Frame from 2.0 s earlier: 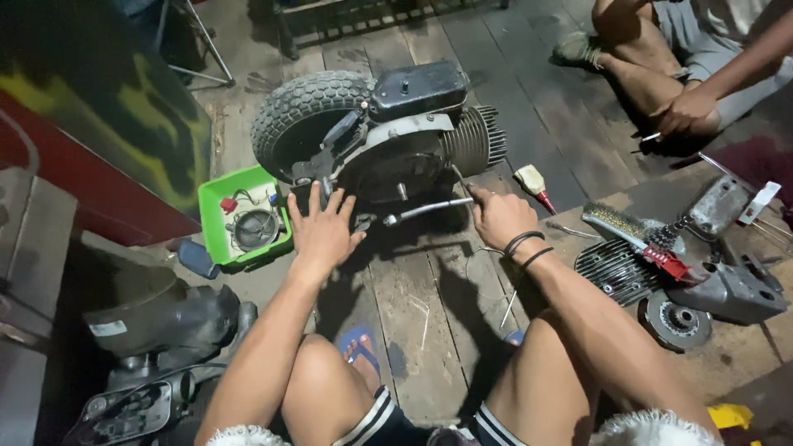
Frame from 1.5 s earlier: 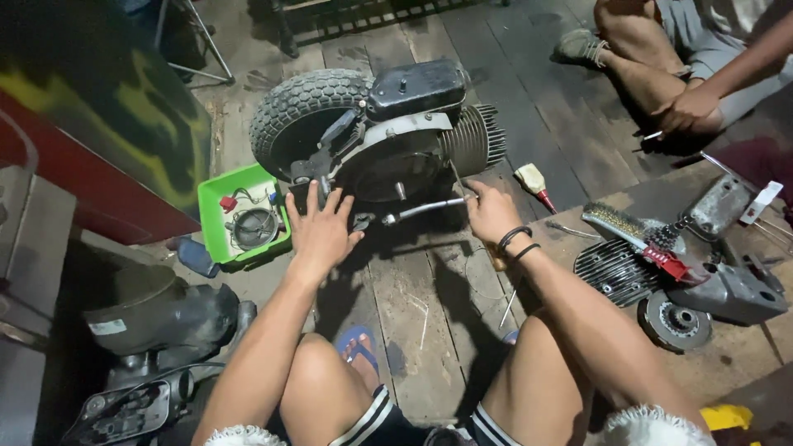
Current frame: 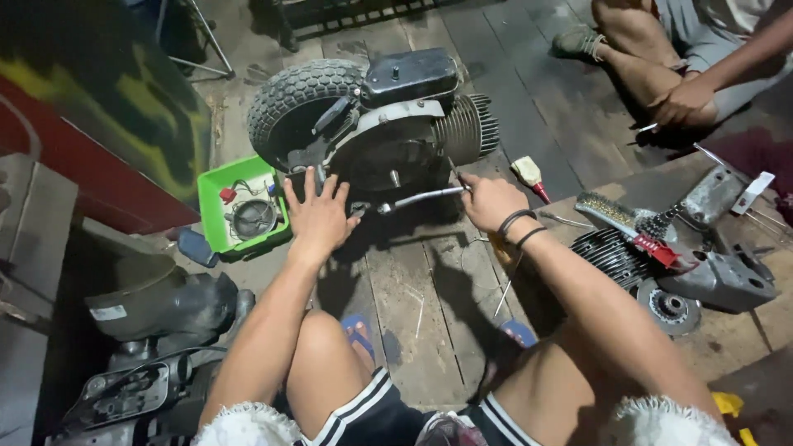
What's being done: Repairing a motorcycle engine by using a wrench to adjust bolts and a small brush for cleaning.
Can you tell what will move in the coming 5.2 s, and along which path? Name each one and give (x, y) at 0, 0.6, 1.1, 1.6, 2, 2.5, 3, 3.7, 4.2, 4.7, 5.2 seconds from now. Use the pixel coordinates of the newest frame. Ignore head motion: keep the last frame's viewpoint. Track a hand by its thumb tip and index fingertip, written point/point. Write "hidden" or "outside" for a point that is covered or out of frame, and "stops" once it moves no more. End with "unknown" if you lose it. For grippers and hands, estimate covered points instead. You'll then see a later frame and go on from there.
screwdriver with amber handle: (476, 208) (459, 198) (461, 196) (460, 194) (460, 196) (463, 198) (464, 191) (473, 215) (459, 207) (456, 217) (462, 218)
right hand: (465, 196)/(461, 181) (450, 189)/(452, 174) (455, 184)/(456, 168) (451, 183)/(452, 167) (451, 185)/(451, 169) (456, 185)/(455, 172) (458, 179)/(452, 167) (468, 205)/(467, 194) (453, 202)/(453, 186) (449, 211)/(451, 198) (457, 209)/(458, 196)

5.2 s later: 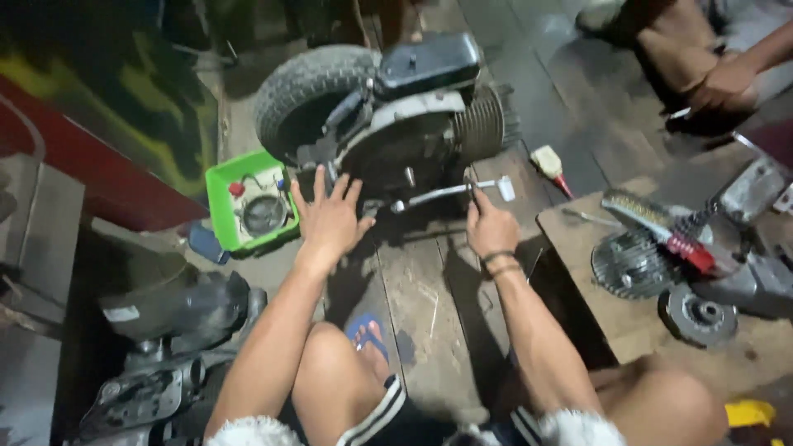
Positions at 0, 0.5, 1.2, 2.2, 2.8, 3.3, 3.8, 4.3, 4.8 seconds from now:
right hand: (473, 208)/(475, 193) (464, 212)/(464, 198) (458, 198)/(457, 184) (464, 199)/(463, 188) (461, 199)/(464, 190) (466, 191)/(467, 180) (464, 192)/(462, 183) (466, 197)/(476, 197) (462, 202)/(463, 192)

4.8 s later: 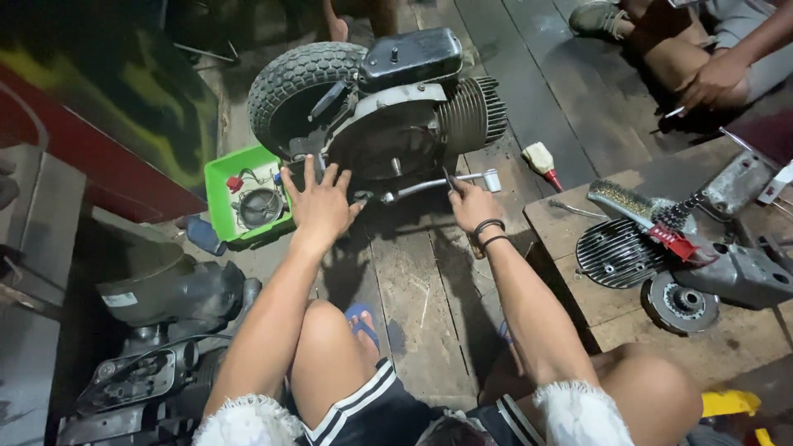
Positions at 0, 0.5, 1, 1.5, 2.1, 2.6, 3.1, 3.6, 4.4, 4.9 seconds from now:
right hand: (452, 196)/(455, 186) (456, 189)/(459, 178) (452, 189)/(455, 181) (460, 190)/(465, 180) (458, 196)/(462, 187) (460, 186)/(463, 172) (459, 197)/(461, 189) (452, 179)/(453, 170) (459, 188)/(461, 174) (457, 188)/(459, 179)

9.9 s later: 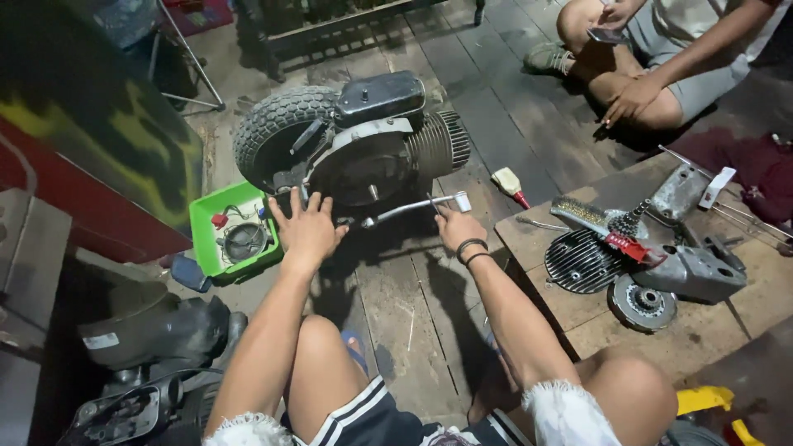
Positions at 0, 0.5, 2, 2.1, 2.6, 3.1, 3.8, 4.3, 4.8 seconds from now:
screwdriver with amber handle: (445, 227) (452, 209) (435, 198) (434, 199) (436, 203) (463, 200) (441, 236) (453, 219) (439, 203)
left hand: (341, 230)/(326, 202) (342, 226)/(327, 198) (339, 195)/(315, 150) (339, 196)/(315, 150) (341, 203)/(318, 159) (351, 214)/(338, 218) (389, 239)/(385, 235) (388, 242)/(379, 237) (400, 228)/(395, 220)
right hand: (438, 217)/(438, 210) (441, 198)/(443, 191) (425, 178)/(428, 167) (424, 179)/(428, 167) (427, 183)/(431, 173) (444, 185)/(446, 171) (429, 244)/(430, 234) (460, 225)/(482, 217) (402, 214)/(406, 221)

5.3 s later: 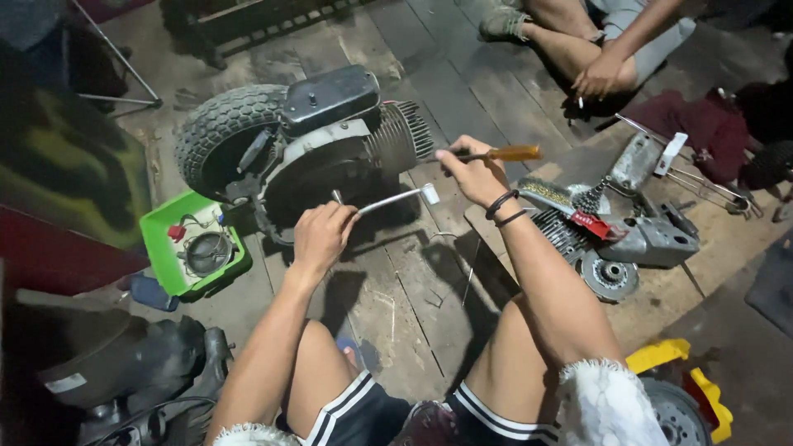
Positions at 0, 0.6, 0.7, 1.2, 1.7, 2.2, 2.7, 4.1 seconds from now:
screwdriver with amber handle: (477, 156) (438, 165) (434, 161) (448, 148) (462, 138) (439, 149) (410, 149) (406, 142)
left hand: (357, 217)/(354, 212) (321, 197)/(312, 179) (314, 194)/(299, 172) (310, 197)/(295, 169) stops
right hand: (437, 157)/(444, 163) (412, 143)/(415, 138) (412, 140)/(415, 136) (421, 126)/(422, 126) (443, 111)/(445, 113) (417, 127)/(421, 128) (399, 135)/(409, 137) (396, 132)/(405, 131)

